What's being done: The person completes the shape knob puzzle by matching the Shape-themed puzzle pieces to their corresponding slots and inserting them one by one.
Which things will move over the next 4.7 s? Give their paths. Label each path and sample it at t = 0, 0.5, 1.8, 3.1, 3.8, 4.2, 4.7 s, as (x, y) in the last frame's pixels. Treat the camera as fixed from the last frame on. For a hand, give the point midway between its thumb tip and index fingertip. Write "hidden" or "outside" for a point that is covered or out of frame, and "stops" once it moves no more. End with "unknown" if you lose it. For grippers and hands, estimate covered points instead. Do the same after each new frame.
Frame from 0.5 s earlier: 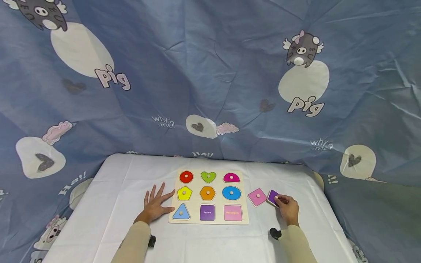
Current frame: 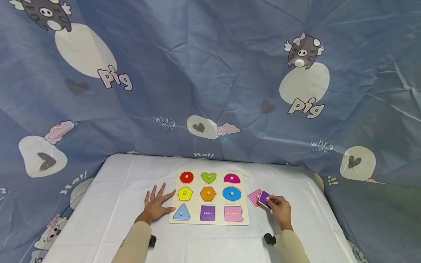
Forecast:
purple square puzzle piece: (266, 199) (253, 202) (224, 203) (208, 211) stops
right hand: (264, 199) (250, 200) (219, 202) (202, 211) (202, 211) (206, 208) (234, 197)

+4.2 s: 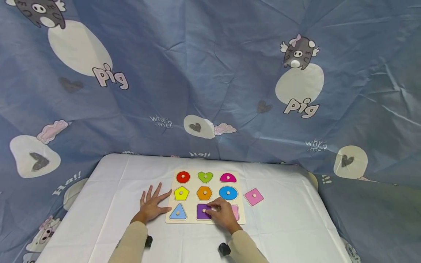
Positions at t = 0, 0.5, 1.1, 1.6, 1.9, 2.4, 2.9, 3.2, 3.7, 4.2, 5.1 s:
pink rectangle puzzle piece: (254, 197) (254, 197) (253, 196) (254, 197) (254, 197) (252, 199) (242, 204) (234, 207) (230, 209) stops
right hand: (202, 207) (230, 196) (249, 194) (251, 195) (251, 195) (249, 196) (239, 203) (231, 205) (226, 207) (225, 208) (225, 210)

